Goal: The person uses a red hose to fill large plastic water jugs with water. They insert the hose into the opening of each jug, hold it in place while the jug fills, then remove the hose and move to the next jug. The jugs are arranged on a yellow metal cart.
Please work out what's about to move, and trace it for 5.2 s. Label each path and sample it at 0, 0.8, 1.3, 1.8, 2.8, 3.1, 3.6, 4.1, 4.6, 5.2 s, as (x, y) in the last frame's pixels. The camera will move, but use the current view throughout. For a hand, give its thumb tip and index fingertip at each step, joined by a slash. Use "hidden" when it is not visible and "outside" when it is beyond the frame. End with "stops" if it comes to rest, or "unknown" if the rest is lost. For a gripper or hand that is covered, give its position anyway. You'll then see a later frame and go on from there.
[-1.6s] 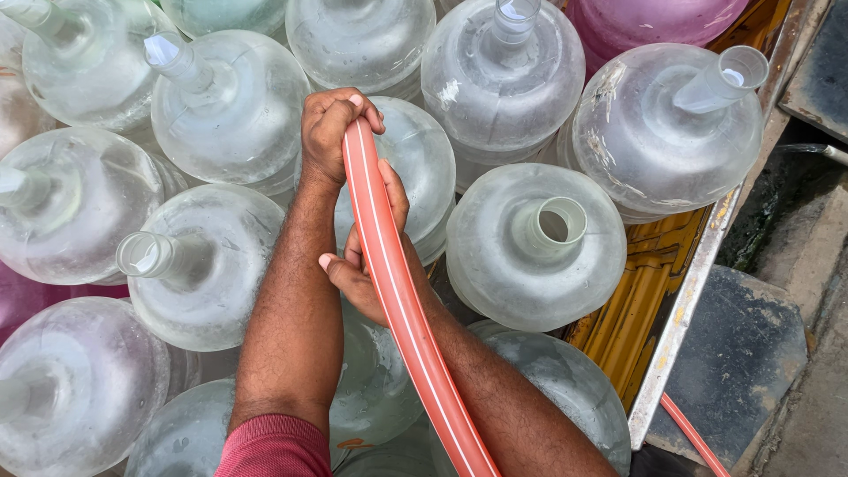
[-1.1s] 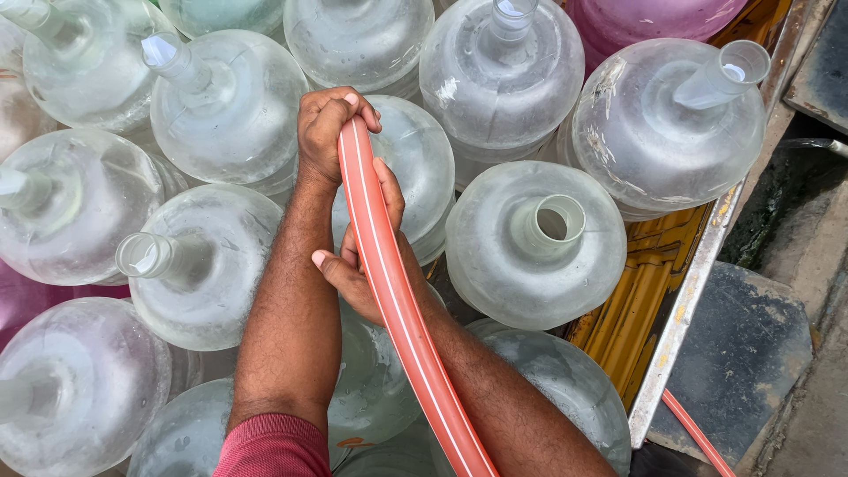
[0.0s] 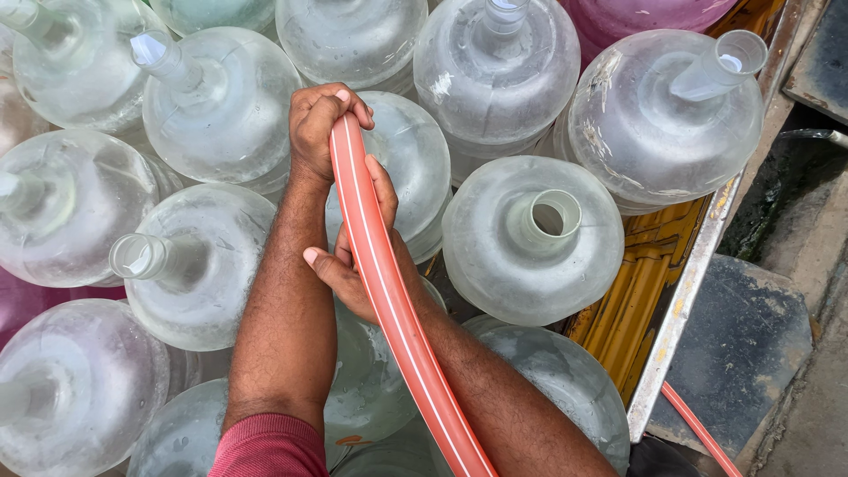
red hose with white stripes: (388, 290) (387, 290) (389, 289) (389, 288) (388, 289) (388, 289) (386, 289) (385, 289) (383, 288) (372, 301)

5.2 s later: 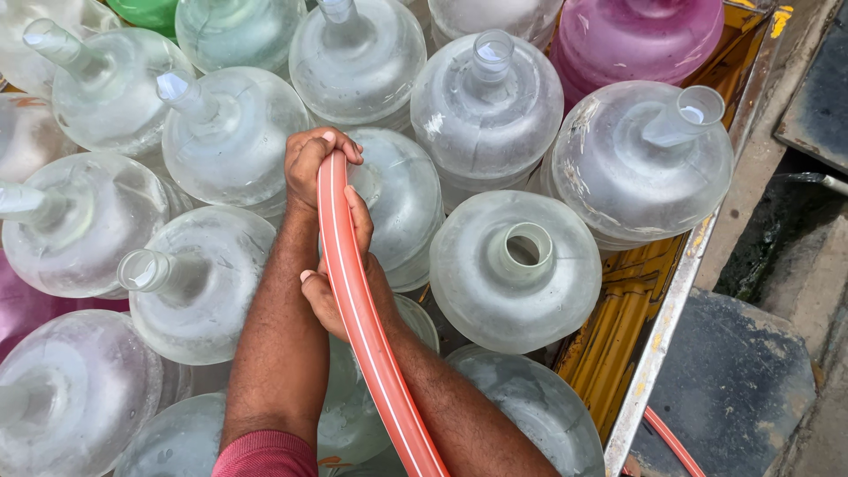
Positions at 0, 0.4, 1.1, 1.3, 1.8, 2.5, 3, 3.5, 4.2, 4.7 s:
left hand: (329, 135)/(357, 156) (318, 148)/(346, 156) (369, 151)/(344, 148) stops
right hand: (316, 276)/(360, 193) (311, 264)/(362, 197) (305, 263)/(352, 191) (300, 259)/(357, 188) (298, 268)/(357, 191) (309, 266)/(360, 189) stops

